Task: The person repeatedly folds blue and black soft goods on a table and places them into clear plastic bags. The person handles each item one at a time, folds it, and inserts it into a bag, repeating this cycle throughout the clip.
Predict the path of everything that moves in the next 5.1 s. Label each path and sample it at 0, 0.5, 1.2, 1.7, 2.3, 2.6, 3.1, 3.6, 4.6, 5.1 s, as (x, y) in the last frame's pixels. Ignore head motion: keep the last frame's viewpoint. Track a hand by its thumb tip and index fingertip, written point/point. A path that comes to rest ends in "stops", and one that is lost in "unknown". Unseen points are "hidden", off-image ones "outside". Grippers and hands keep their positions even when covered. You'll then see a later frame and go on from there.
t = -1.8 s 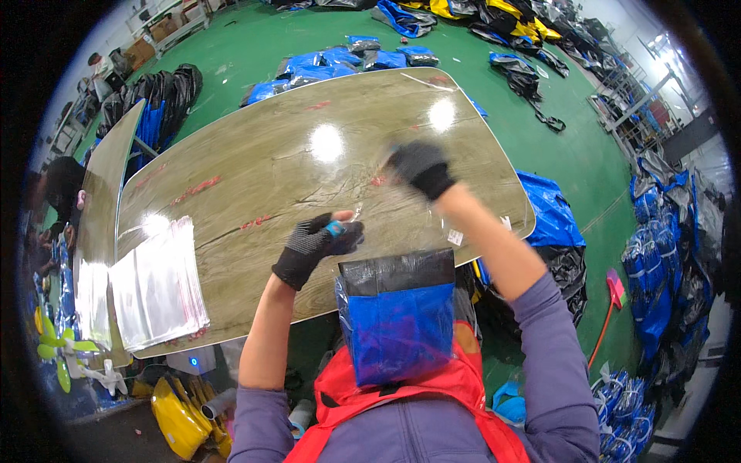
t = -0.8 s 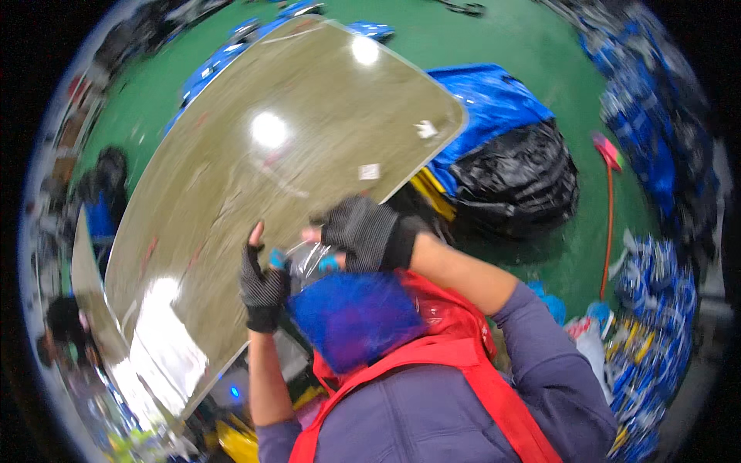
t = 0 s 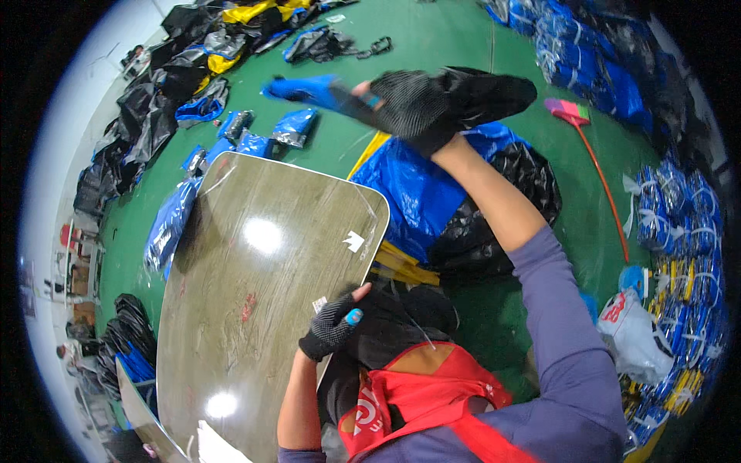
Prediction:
blue and black tarp bag with strap handles: (428, 98) (265, 374) (286, 362) (286, 370) (286, 350) (291, 348) (299, 362) (294, 393) (284, 346) (261, 367)
left hand: (337, 308)/(339, 289) (176, 399)/(173, 379) (210, 402)/(219, 403) (245, 356)/(213, 342) (297, 312)/(277, 289) (349, 300)/(326, 261) (337, 339)/(310, 311) outside (184, 353)/(190, 353) (259, 351)/(228, 331)
right hand: (371, 121)/(369, 106) (450, 411)/(432, 406) (359, 190)/(359, 181) (308, 211)/(315, 196) (335, 195)/(378, 183) (380, 250)/(410, 221) (316, 299)/(288, 257) (324, 259)/(300, 218) (297, 247)/(274, 221) (200, 241)/(198, 230)

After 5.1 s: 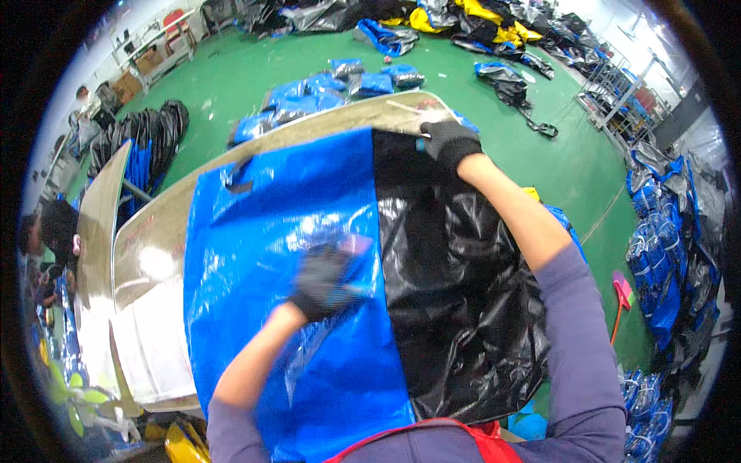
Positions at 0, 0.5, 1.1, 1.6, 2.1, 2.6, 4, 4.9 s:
blue and black tarp bag with strap handles: (359, 289) (382, 324) (378, 328) (404, 330) (382, 296) (348, 309) (401, 303) (369, 310)
left hand: (346, 271)/(334, 227) (204, 274)/(194, 259) (270, 281)/(261, 249) (427, 287)/(441, 253) (392, 317)/(403, 288) (208, 416)/(201, 393) (395, 321)/(416, 281) (210, 381)/(210, 373)
right hand: (414, 138)/(416, 129) (461, 281)/(436, 280) (456, 280)/(455, 237) (498, 383)/(495, 372) (468, 267)/(466, 258) (473, 259)/(476, 253) (467, 318)/(470, 307) (436, 242)/(452, 236)

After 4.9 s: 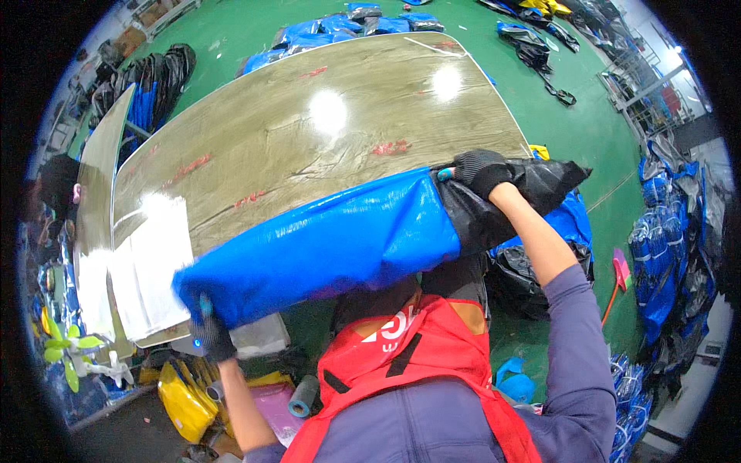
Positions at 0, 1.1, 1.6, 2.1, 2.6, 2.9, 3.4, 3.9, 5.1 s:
blue and black tarp bag with strap handles: (370, 234) (415, 217) (404, 211) (353, 232) (342, 234) (343, 235) (418, 192) (414, 201) (384, 211)
left hand: (203, 309)/(204, 301) (429, 245)/(419, 190) (471, 228)/(472, 185) (367, 234)/(362, 196) (223, 263)/(210, 249) (215, 283)/(211, 265) (434, 266)/(448, 224) (404, 215)/(406, 195) (366, 251)/(344, 231)
right hand: (445, 172)/(460, 170) (499, 181)/(499, 157) (524, 196)/(533, 177) (356, 261)/(373, 194) (310, 249)/(298, 215) (325, 262)/(315, 231) (369, 268)/(365, 240) (434, 185)/(437, 153) (436, 229)/(435, 209)

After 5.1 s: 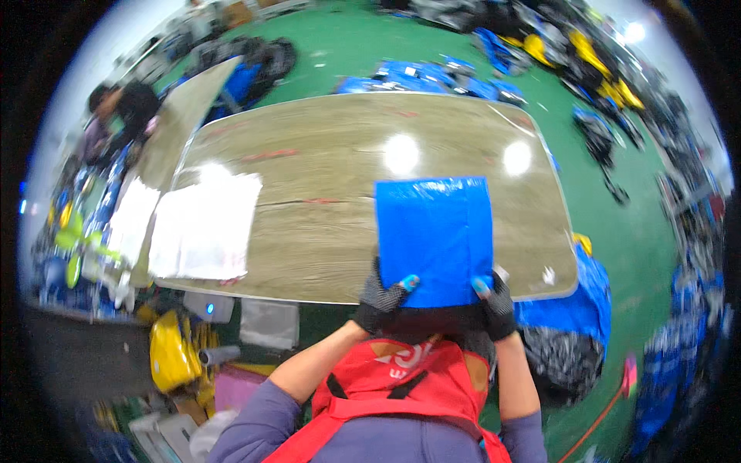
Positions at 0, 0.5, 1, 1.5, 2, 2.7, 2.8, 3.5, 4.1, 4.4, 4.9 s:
blue and black tarp bag with strap handles: (434, 252) (454, 262) (471, 273) (387, 326) (387, 332) (378, 333) (389, 337) (425, 339) (415, 343) (428, 359) (413, 356)
clear plastic bag: (205, 228) (207, 233) (343, 222) (371, 228) (399, 225) (410, 229) (412, 234) (443, 251) (439, 278) (455, 286) (428, 291)
left hand: (408, 281)/(393, 260) (221, 223)/(218, 219) (389, 243)/(384, 240) (386, 283)/(385, 276) (370, 301)/(373, 282) (360, 291)/(347, 263) (364, 311)/(355, 281) (395, 283)/(380, 269) (376, 355)/(377, 335) (378, 383)/(384, 343) (362, 377)/(369, 348)
right hand: (474, 281)/(477, 265) (494, 286)/(490, 272) (518, 301)/(523, 271) (425, 363)/(424, 333) (442, 276)/(440, 280) (442, 328)/(441, 319) (439, 332)/(442, 317) (475, 335)/(479, 317) (442, 383)/(444, 365) (463, 374)/(466, 343) (443, 394)/(456, 355)

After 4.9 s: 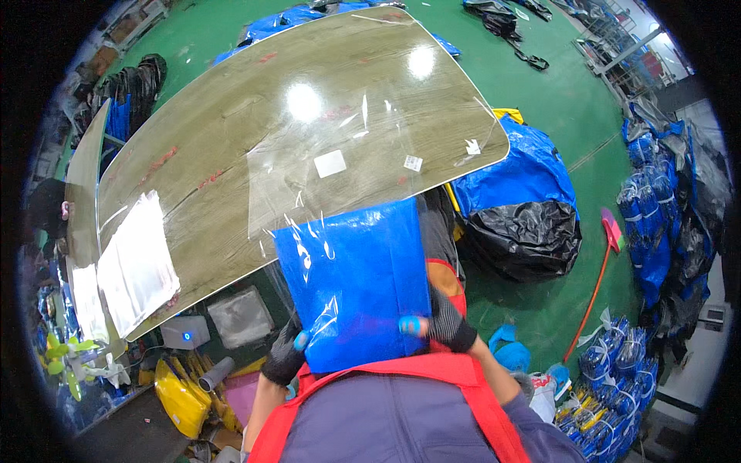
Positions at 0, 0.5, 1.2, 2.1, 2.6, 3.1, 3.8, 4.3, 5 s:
blue and black tarp bag with strap handles: (357, 287) (343, 284) (361, 283) (353, 289) (369, 284) (376, 300) (348, 266) (354, 269) (354, 278)
clear plastic bag: (336, 214) (334, 212) (351, 232) (346, 257) (365, 261) (379, 308) (348, 291) (354, 281) (354, 287)
left hand: (317, 331)/(317, 298) (310, 300)/(305, 270) (311, 297)/(305, 265) (310, 282)/(313, 265) (316, 281)/(321, 271) (331, 303)/(334, 276) (319, 241)/(284, 190) (299, 229)/(302, 231) (315, 224)/(298, 204)
right hand: (400, 316)/(402, 268) (401, 317)/(397, 285) (398, 302)/(392, 257) (386, 302)/(383, 253) (388, 289)/(387, 255) (418, 224)/(397, 207) (380, 249)/(371, 181) (404, 246)/(399, 204) (385, 217)/(384, 204)

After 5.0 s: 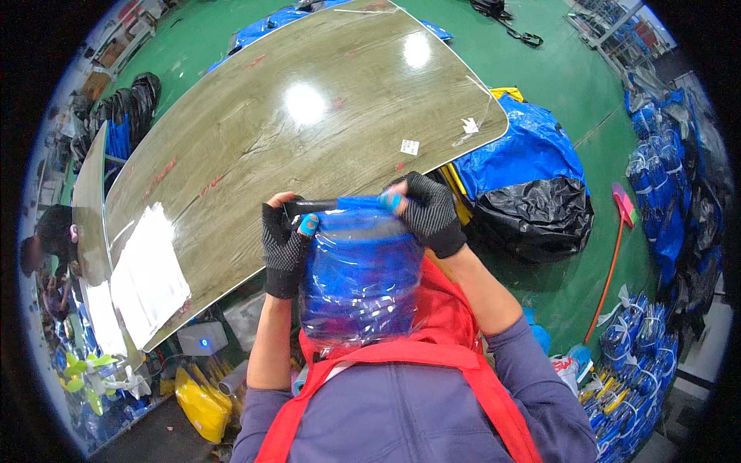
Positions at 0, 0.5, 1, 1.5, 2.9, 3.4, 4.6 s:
blue and black tarp bag with strap handles: (359, 269) (352, 266) (339, 260) (366, 214) (369, 259) (352, 253) (372, 254)
clear plastic bag: (359, 278) (352, 276) (342, 270) (364, 196) (367, 246) (350, 242) (371, 248)
left hand: (314, 218)/(296, 200) (291, 224)/(291, 220) (281, 209)/(281, 207) (287, 124)/(285, 128) (279, 149)/(299, 150) (288, 165)/(298, 151) (294, 237)/(282, 221)
right hand: (384, 204)/(383, 191) (405, 211)/(406, 205) (420, 174)/(423, 167) (450, 77)/(449, 61) (401, 105)/(398, 95) (331, 104)/(336, 99) (440, 206)/(453, 180)

